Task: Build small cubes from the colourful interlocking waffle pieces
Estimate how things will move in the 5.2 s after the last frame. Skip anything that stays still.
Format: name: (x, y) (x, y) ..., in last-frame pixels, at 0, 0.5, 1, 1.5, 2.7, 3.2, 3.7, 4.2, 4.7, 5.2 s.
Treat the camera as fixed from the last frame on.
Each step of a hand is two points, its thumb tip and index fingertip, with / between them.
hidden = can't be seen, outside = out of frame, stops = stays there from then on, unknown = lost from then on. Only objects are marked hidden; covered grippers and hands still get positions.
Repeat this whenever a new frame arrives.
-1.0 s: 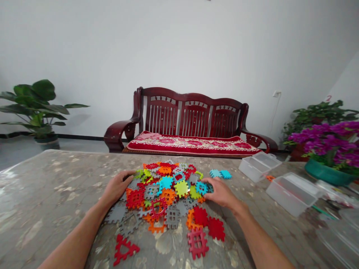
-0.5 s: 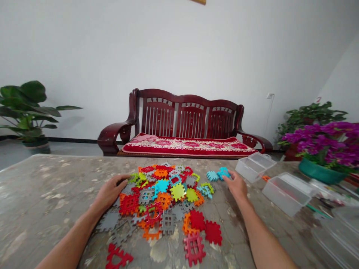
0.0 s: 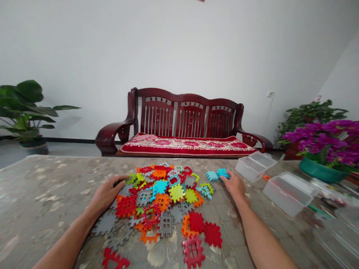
light blue open waffle piece: (173, 181) (173, 181) (173, 181) (173, 181) (181, 177) (199, 186) (198, 185) (206, 173) (212, 174) (212, 175)
right hand: (223, 176)/(226, 172) (222, 177)/(225, 173) (223, 178)/(227, 172) (223, 176)/(223, 171) (187, 178)/(182, 175) (204, 181)/(199, 177) (196, 187)/(201, 181) (206, 178)/(207, 169) (214, 176)/(217, 169) (213, 177)/(216, 170)

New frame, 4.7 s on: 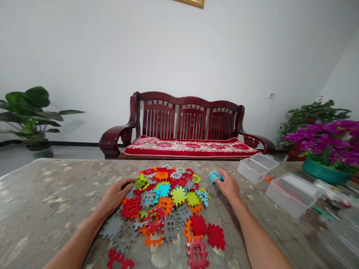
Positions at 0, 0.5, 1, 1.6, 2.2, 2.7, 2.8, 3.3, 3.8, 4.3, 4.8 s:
bright blue solid waffle piece: (163, 191) (163, 191) (163, 191) (163, 191) (198, 176) (223, 195) (223, 195) (226, 192) (233, 183) (226, 173) (224, 175)
right hand: (216, 178)/(218, 171) (215, 179)/(218, 171) (214, 179)/(218, 173) (169, 185)/(169, 182) (204, 173)/(201, 169) (228, 187)/(227, 186) (226, 193)/(229, 190) (228, 197)/(230, 188) (236, 188)/(236, 180) (230, 178)/(233, 168) (228, 178)/(231, 169)

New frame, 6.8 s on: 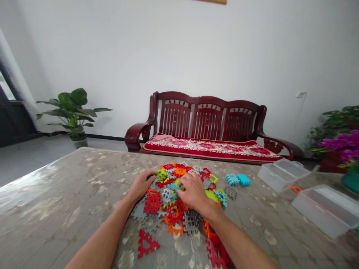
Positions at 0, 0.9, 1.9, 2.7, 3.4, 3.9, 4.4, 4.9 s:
bright blue frame waffle piece: (176, 187) (250, 194) (258, 185) (244, 178) stops
light blue frame waffle piece: hidden hidden hidden hidden (195, 188) (197, 189) (211, 182) (246, 198)
right hand: (179, 189)/(178, 188) (255, 189)/(253, 186) (259, 189)/(265, 179) (247, 180)/(247, 171) (245, 177)/(243, 171) (206, 194)/(199, 189) (216, 182)/(213, 183) (251, 190)/(247, 188)

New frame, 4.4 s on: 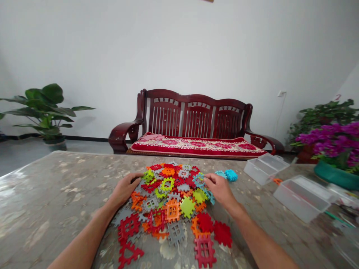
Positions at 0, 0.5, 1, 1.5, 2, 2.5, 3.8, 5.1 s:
light blue frame waffle piece: (199, 180) (233, 194) (234, 189) (234, 185) (221, 172) (219, 174) stops
right hand: (204, 180)/(201, 182) (238, 185)/(234, 183) unknown

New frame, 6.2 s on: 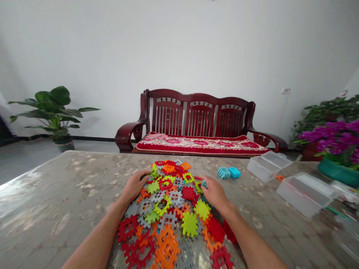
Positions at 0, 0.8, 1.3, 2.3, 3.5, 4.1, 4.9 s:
light blue solid waffle piece: hidden hidden (188, 196) (197, 182) (214, 177) (233, 185) (227, 171)
right hand: (203, 187)/(197, 178) (181, 209)/(176, 188) (192, 201)/(185, 195) (201, 177)/(198, 180) (217, 184)/(211, 172) (235, 190)/(234, 180) (231, 174)/(235, 168)

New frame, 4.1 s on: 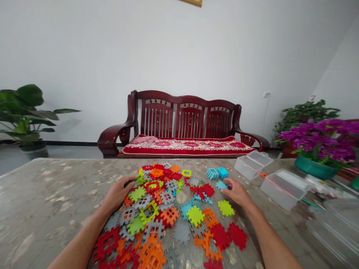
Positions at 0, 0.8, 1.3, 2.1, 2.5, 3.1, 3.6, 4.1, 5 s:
light blue solid waffle piece: (222, 185) (215, 172) (212, 172) stops
light blue solid waffle piece: (187, 210) (187, 210) (187, 210) (187, 210) (187, 210) (187, 210) (178, 195) (204, 186) (226, 191)
right hand: (223, 190)/(222, 180) (219, 175)/(223, 169) (213, 173)/(217, 170) (216, 187)/(217, 177) (214, 255)/(213, 208) (188, 202)/(187, 195) (182, 198)/(178, 191) (209, 183)/(204, 181) (228, 196)/(223, 185)

